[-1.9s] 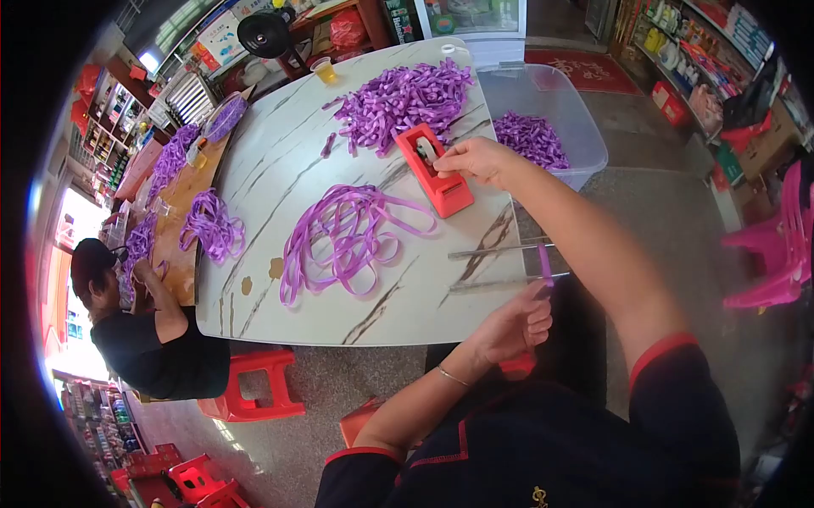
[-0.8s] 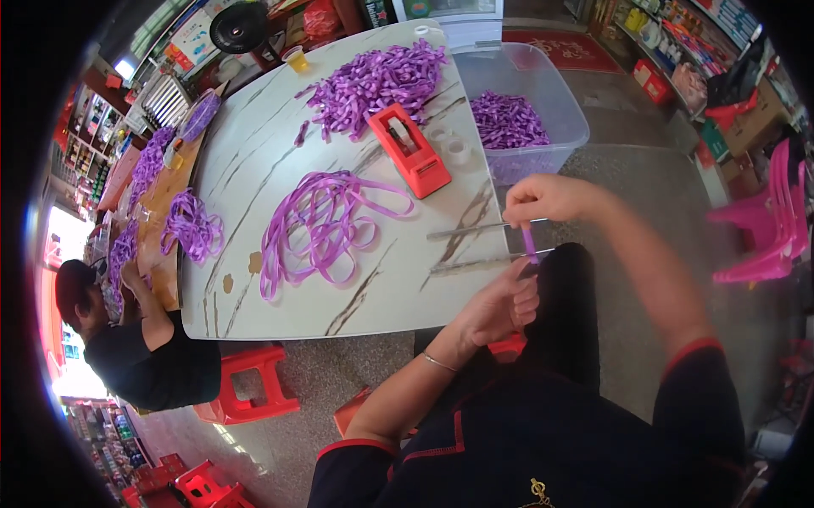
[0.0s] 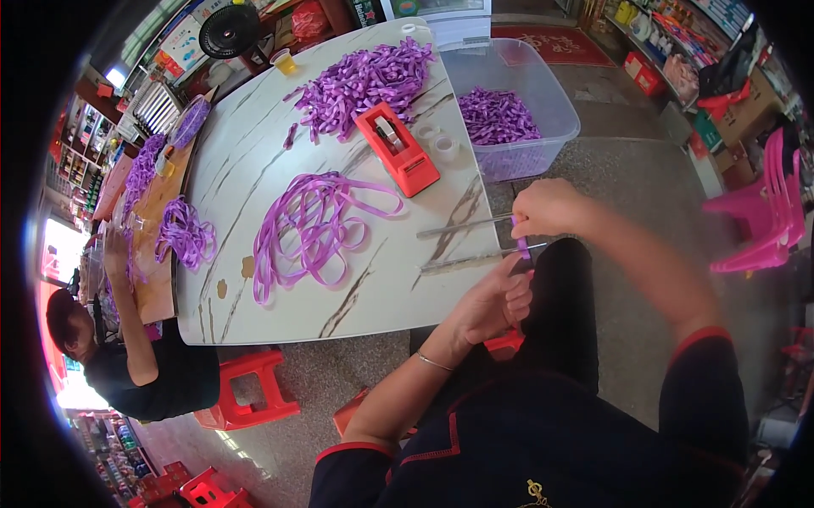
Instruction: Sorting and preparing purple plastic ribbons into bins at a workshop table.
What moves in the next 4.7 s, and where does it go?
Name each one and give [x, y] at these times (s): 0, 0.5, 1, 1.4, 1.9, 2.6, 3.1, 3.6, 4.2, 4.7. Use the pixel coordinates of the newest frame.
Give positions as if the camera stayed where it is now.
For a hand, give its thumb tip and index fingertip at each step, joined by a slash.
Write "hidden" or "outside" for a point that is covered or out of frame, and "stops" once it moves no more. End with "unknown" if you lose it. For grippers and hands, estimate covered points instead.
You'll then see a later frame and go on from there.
left hand: [518, 279]/[531, 252] [516, 279]/[531, 251] [517, 280]/[533, 255] [515, 280]/[529, 253] [514, 279]/[528, 252] [514, 281]/[527, 253] [516, 280]/[529, 253] [515, 279]/[529, 252] [518, 279]/[530, 251] [347, 213]/[349, 208]
right hand: [521, 236]/[530, 225] [532, 213]/[529, 225] [503, 236]/[487, 236] [513, 231]/[510, 235] [540, 223]/[521, 232] [506, 235]/[500, 246] [531, 222]/[521, 238] [519, 230]/[518, 236] [524, 224]/[502, 228] [524, 215]/[520, 228]

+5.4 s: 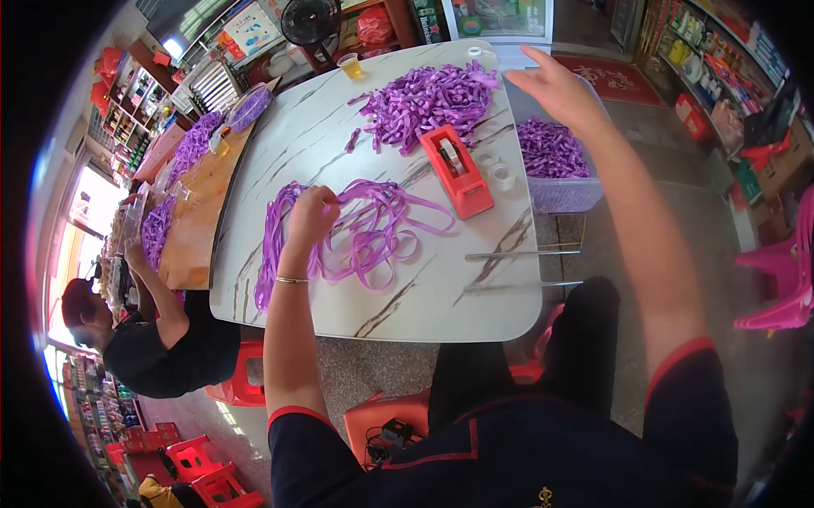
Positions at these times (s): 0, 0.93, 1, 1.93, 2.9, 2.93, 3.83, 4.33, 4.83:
purple ribbon: hidden [634, 295] [636, 306] [627, 288] [589, 305] [586, 306] [579, 339] stops
left hand: [335, 209]/[336, 203] [620, 278]/[629, 283] [622, 277]/[634, 296] [627, 296]/[632, 299] [569, 273]/[570, 299] [563, 276]/[562, 302] [569, 335]/[558, 352] [566, 328]/[557, 342] [572, 325]/[567, 336]
right hand: [512, 74]/[519, 58] [655, 286]/[645, 284] [654, 292]/[645, 291] [652, 306]/[648, 287] [602, 368]/[600, 361] [608, 363]/[606, 357] [598, 336]/[592, 320] [581, 332]/[575, 329] [583, 330]/[579, 326]

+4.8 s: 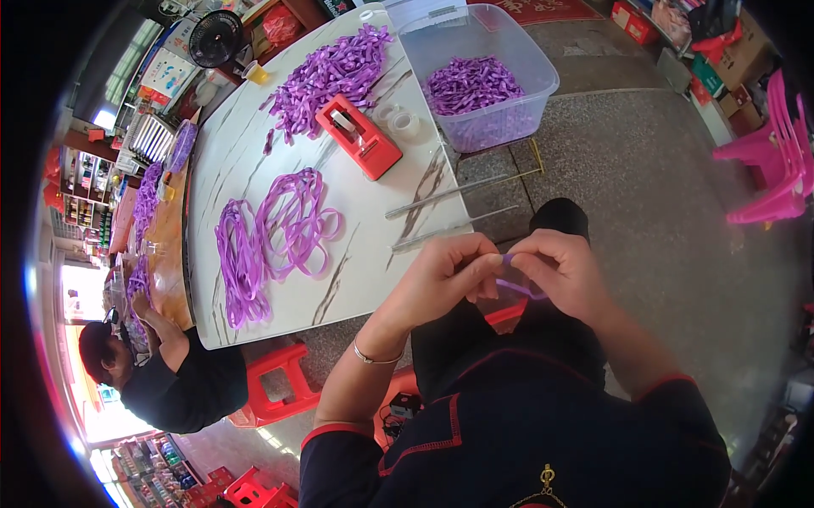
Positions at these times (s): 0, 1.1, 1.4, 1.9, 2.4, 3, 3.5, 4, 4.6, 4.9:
purple ribbon: [510, 269] [515, 264] [512, 259] [514, 259] [522, 248] [538, 254] [488, 179] [493, 202] [494, 215] [502, 254]
left hand: [498, 258]/[500, 271] [504, 260]/[514, 279] [503, 257]/[510, 278] [500, 252]/[501, 273] [508, 232]/[497, 256] [490, 195]/[489, 196] [458, 170]/[459, 167] [474, 175]/[468, 170] stops
right hand: [517, 261]/[511, 257] [520, 260]/[513, 251] [519, 252]/[509, 251] [531, 235]/[522, 262] [540, 235]/[536, 247] [553, 225]/[550, 236] [509, 183]/[501, 187] [495, 200]/[489, 203] [500, 235]/[493, 237] [526, 333]/[521, 333]

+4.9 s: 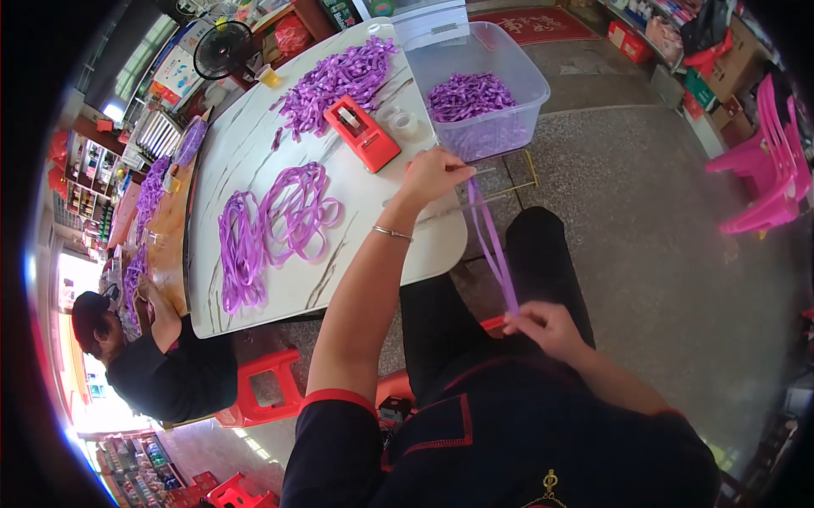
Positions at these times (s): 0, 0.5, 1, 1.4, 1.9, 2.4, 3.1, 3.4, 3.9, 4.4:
purple ribbon: [491, 244] [501, 264] [504, 268] [492, 202] [456, 139] [483, 196] [488, 215] [472, 174] [480, 203] [475, 194]
left hand: [471, 174]/[463, 170] [468, 169]/[457, 170] [469, 170]/[462, 171] [467, 177]/[464, 175] [460, 170]/[454, 174] [469, 174]/[465, 173] [469, 183]/[464, 180] [457, 169]/[455, 170] [470, 180]/[465, 178] [467, 197]/[470, 198]
right hand: [515, 320]/[510, 321] [527, 364]/[524, 359] [532, 375]/[524, 366] [533, 205]/[510, 183] [430, 67]/[420, 78] [467, 163]/[465, 174] [513, 245]/[503, 247] [465, 133]/[456, 145] [486, 213]/[483, 212] [484, 212]/[482, 214]

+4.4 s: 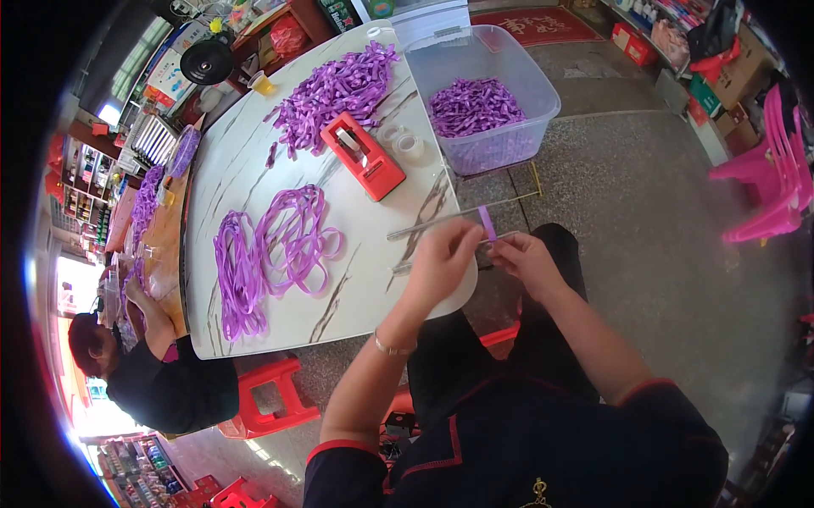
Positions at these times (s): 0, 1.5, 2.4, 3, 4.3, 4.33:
left hand: [480, 233]/[482, 232] [485, 269]/[500, 241] stops
right hand: [496, 242]/[493, 243] [365, 156]/[372, 159] [390, 181]/[400, 182] [486, 217]/[495, 216] [509, 209]/[505, 216] [504, 214]/[497, 219]

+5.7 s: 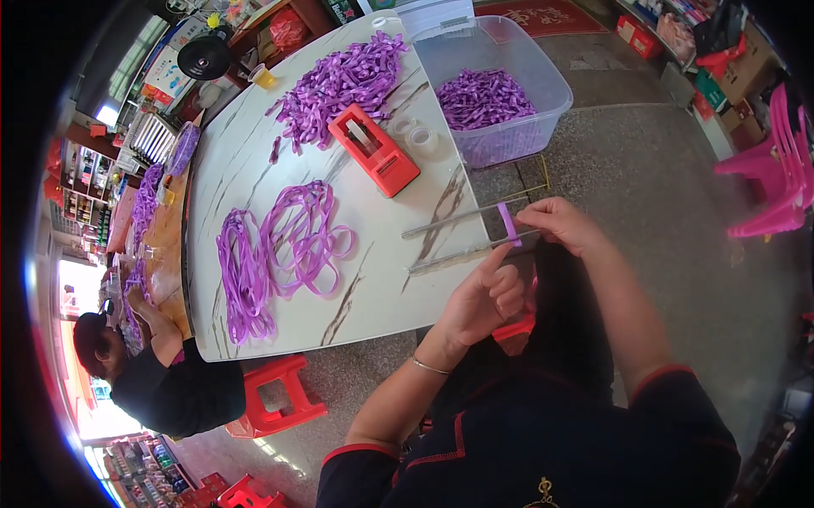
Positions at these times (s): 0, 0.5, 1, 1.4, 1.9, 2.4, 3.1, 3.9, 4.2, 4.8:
purple ribbon: [509, 225] [509, 225] [508, 225] [507, 225] [509, 224] [509, 226] [508, 226] [554, 267] [504, 251] hidden
right hand: [519, 213]/[515, 222] [505, 223]/[497, 232] [501, 225]/[492, 234] [517, 213]/[529, 220] [517, 220]/[521, 224] [506, 219]/[506, 226] [514, 205]/[492, 214] [546, 246]/[515, 237] [511, 264]/[502, 240] [487, 266]/[477, 250]

